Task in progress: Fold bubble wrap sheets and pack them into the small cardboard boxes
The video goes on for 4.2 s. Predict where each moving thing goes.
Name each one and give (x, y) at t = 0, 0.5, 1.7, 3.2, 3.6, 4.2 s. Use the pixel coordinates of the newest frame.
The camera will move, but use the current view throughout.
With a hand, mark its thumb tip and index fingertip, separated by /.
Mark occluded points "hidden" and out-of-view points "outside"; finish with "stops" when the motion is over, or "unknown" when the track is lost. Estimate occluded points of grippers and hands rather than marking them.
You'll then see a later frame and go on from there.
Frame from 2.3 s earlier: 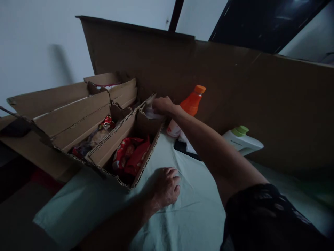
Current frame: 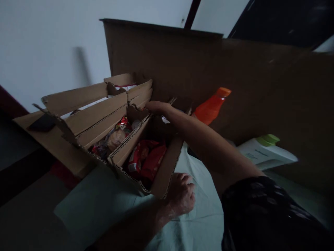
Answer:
right hand: (149, 110)/(147, 110) (273, 120)/(267, 121) (128, 126)/(127, 125) (147, 101)/(144, 102) unknown

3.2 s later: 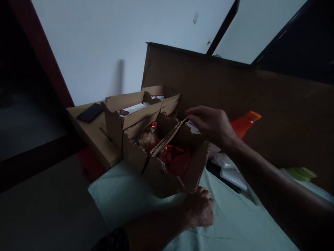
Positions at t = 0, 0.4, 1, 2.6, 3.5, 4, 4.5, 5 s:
bubble wrap sheet: hidden hidden hidden hidden (160, 99) (269, 149) (252, 165) (260, 171)

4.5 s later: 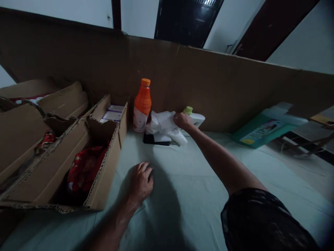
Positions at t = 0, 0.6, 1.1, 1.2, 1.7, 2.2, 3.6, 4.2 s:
small cardboard box with red snack packets: (73, 169) (73, 169) (73, 169) (81, 172) (145, 224) (174, 178) (178, 166) (190, 164)
right hand: (176, 119)/(175, 116) (196, 194)/(190, 189) (199, 216)/(190, 207) (199, 216)/(190, 208) (210, 239)/(205, 208) (201, 212)/(201, 186) (271, 183)/(264, 179) (209, 186)/(203, 165)

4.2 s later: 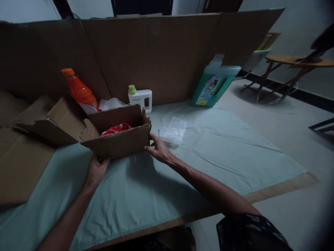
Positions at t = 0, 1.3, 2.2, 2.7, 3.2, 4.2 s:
bubble wrap sheet: (174, 131) (158, 159) (139, 189) (134, 179) (131, 176) (131, 181)
left hand: (110, 156)/(106, 149) (146, 182)/(145, 167) outside/(141, 247) (126, 211)/(134, 199) (123, 200)/(116, 181) (118, 203)/(119, 192)
right hand: (146, 148)/(144, 132) (158, 161)/(155, 154) (140, 164)/(139, 162) (141, 190)/(136, 179) (136, 224)/(129, 213) (136, 209)/(131, 197)

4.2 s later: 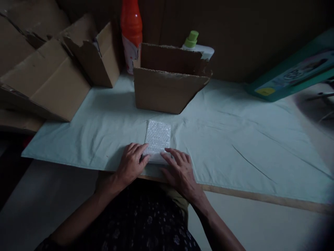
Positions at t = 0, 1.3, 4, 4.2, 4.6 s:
bubble wrap sheet: (157, 142) (157, 154) (188, 78) stops
left hand: (148, 154)/(150, 145) (156, 159)/(154, 151) (146, 88)/(139, 61) (142, 95)/(132, 72) (149, 101)/(143, 87)
right hand: (162, 164)/(160, 154) (163, 161)/(167, 146) unknown

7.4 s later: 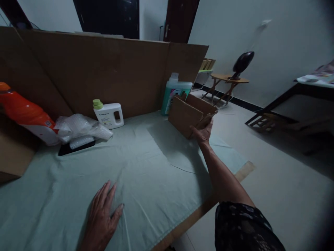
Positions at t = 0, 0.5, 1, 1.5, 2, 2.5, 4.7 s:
small cardboard box with red snack packets: (190, 115) (189, 115) (160, 122) stops
small cardboard box with white and purple packs: (15, 150) (15, 150) (15, 150) (15, 150) (15, 150) (15, 150) (103, 161)
left hand: (119, 204)/(116, 185) (118, 204)/(116, 187) (123, 204)/(121, 185) outside/(133, 231) outside/(60, 230) (52, 225)/(53, 201) unknown
right hand: (189, 126)/(211, 118) (187, 128)/(209, 119) (161, 150)/(164, 140) (145, 219)/(136, 197) outside/(76, 243) outside (122, 150)/(117, 148)

